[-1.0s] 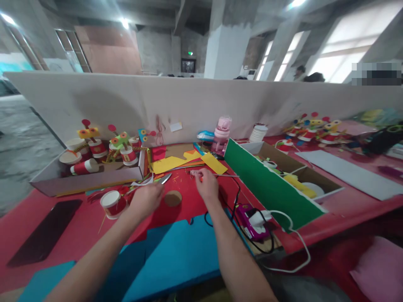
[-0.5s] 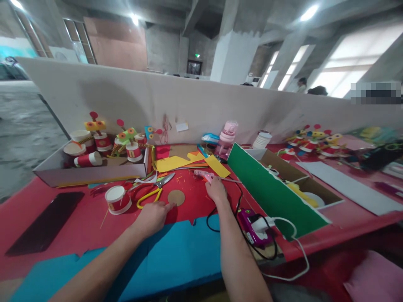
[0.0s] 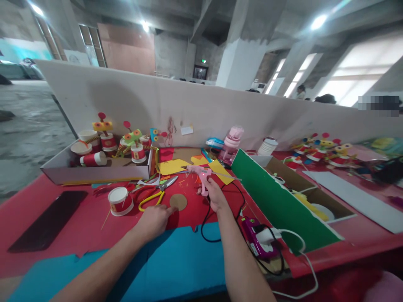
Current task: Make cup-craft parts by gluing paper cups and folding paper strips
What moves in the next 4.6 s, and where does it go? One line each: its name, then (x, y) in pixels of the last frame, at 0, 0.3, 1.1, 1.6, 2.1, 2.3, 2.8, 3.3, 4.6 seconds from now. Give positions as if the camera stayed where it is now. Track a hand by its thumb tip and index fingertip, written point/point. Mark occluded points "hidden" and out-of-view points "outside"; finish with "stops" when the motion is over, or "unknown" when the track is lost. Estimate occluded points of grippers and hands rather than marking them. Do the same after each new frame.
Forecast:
pink hot glue gun: (201, 174) (202, 178) (192, 186) (192, 186) (192, 186) (192, 186) (193, 185) (194, 186) (183, 188)
right hand: (204, 177)/(201, 180) (197, 185)/(199, 180) (194, 192)/(194, 190) (194, 192)/(194, 190) (194, 191)/(195, 189) (194, 191)/(195, 190) (195, 192)/(196, 189) (196, 192)/(196, 189) (186, 195)/(188, 194)

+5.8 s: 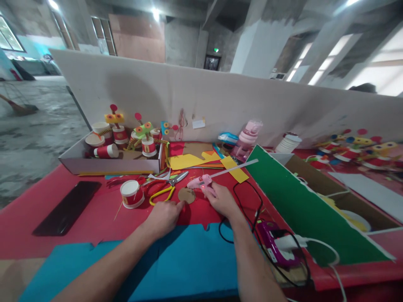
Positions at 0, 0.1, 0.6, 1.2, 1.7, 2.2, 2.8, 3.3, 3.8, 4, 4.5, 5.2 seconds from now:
pink hot glue gun: (203, 182) (204, 181) (201, 190) (201, 191) (201, 191) (202, 191) (221, 177) (219, 182) (222, 185) stops
round cardboard disc: (186, 195) (186, 195) (186, 195) (186, 195) (186, 195) (186, 195) (186, 195) (191, 196) (185, 185) (184, 182) (188, 180) (192, 180)
red and white paper cup: (132, 193) (132, 193) (132, 193) (132, 193) (132, 193) (132, 193) (132, 193) (132, 193) (132, 193) (132, 193) (132, 193) (179, 171)
left hand: (174, 212)/(184, 204) (172, 208)/(180, 203) (168, 205)/(178, 197) (169, 205)/(178, 198) (170, 205)/(178, 197) (169, 205)/(178, 198) (168, 205)/(178, 198) (193, 204)/(189, 190) (186, 193)/(184, 175) (183, 187)/(179, 167) (170, 185)/(165, 166) (174, 171)/(169, 156)
right hand: (203, 189)/(203, 187) (206, 189)/(205, 189) (205, 197)/(204, 195) (204, 198)/(204, 197) (204, 199)/(204, 196) (205, 198)/(205, 197) (219, 179)/(219, 181) (219, 180)/(225, 183) (213, 170)/(209, 169) (198, 172)/(185, 175) (191, 179)/(188, 174) (196, 178)/(192, 175)

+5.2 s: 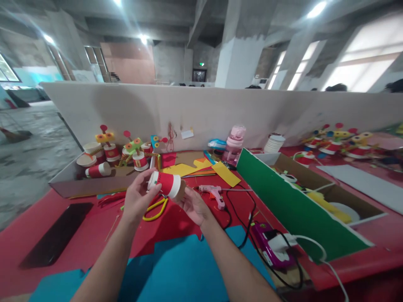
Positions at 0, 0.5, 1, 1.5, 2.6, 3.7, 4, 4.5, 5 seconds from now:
round cardboard disc: (181, 190) (179, 192) (176, 193) (173, 194) (168, 197) (171, 198) stops
red and white paper cup: (165, 184) (165, 188) (165, 190) (166, 186) (167, 189) (169, 194) stops
left hand: (161, 184)/(156, 169) (161, 190)/(157, 174) (162, 190)/(158, 175) (172, 197)/(159, 174) (171, 195)/(171, 187) (168, 197)/(172, 189) (170, 198)/(172, 187) stops
right hand: (185, 188)/(182, 185) (180, 191)/(177, 185) (178, 193)/(177, 186) (176, 192)/(176, 189) (175, 193)/(173, 183) (176, 194)/(175, 187) stops

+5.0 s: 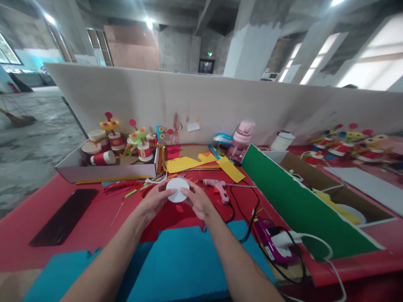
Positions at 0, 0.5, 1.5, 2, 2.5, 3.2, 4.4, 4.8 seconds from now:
left hand: (178, 191)/(179, 179) (177, 190)/(176, 177) (176, 196)/(175, 175) (177, 196)/(176, 175) (176, 196)/(176, 176) (177, 196)/(176, 176) (178, 195)/(174, 172) (175, 201)/(174, 172)
right hand: (181, 189)/(179, 177) (180, 190)/(179, 175) (180, 193)/(178, 177) (180, 193)/(179, 176) (181, 192)/(178, 177) (180, 192)/(179, 177) (179, 194)/(182, 174) (177, 203)/(180, 175)

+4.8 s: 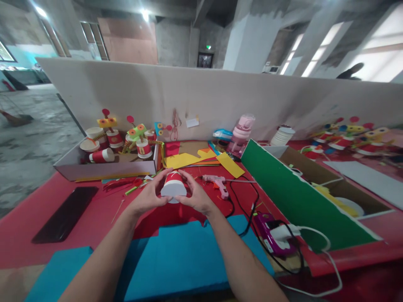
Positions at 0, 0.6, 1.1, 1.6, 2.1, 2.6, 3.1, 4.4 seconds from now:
pink hot glue gun: (217, 182) (217, 182) (217, 182) (217, 182) (217, 182) (216, 182) (214, 169) (203, 180)
red and white paper cup: (174, 180) (174, 177) (176, 182) (176, 183) (172, 185) (166, 180) (158, 174) (159, 174)
left hand: (174, 197)/(173, 169) (175, 191)/(174, 171) (176, 185)/(178, 177) (176, 187)/(178, 177) (172, 201)/(174, 171) (166, 191)/(162, 160) (161, 182)/(150, 157) (162, 182)/(153, 157)
right hand: (176, 199)/(179, 171) (178, 192)/(179, 170) (179, 188)/(177, 176) (179, 189)/(177, 176) (173, 201)/(172, 177) (219, 186)/(222, 183) (214, 180)/(217, 174) (202, 187)/(198, 189)

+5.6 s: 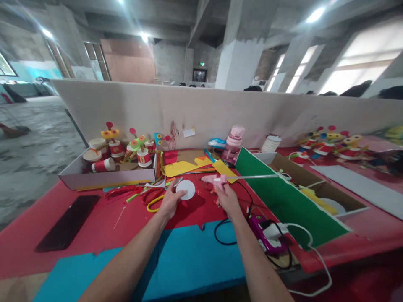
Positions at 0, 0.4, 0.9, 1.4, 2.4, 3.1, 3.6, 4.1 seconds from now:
pink hot glue gun: (217, 181) (217, 174) (202, 192) (204, 189) (202, 183) (195, 177) (203, 182) (208, 184)
round cardboard disc: (185, 190) (172, 186) (164, 183) (178, 192) (149, 181) (149, 192) (168, 195) (175, 185)
red and white paper cup: (179, 185) (167, 180) (164, 189) (174, 191) (155, 174) (155, 182) (166, 186) (174, 177)
left hand: (187, 190)/(177, 177) (173, 189)/(158, 167) (166, 183)/(163, 173) (179, 192)/(171, 179) (154, 182)/(148, 164) (152, 194)/(151, 164) (165, 199)/(165, 171) (177, 186)/(167, 166)
right hand: (214, 185)/(215, 188) (217, 179)/(214, 182) (199, 195)/(200, 195) (202, 193)/(203, 194) (201, 187)/(199, 189) (191, 180)/(190, 180) (201, 184)/(205, 189) (185, 185)/(185, 171)

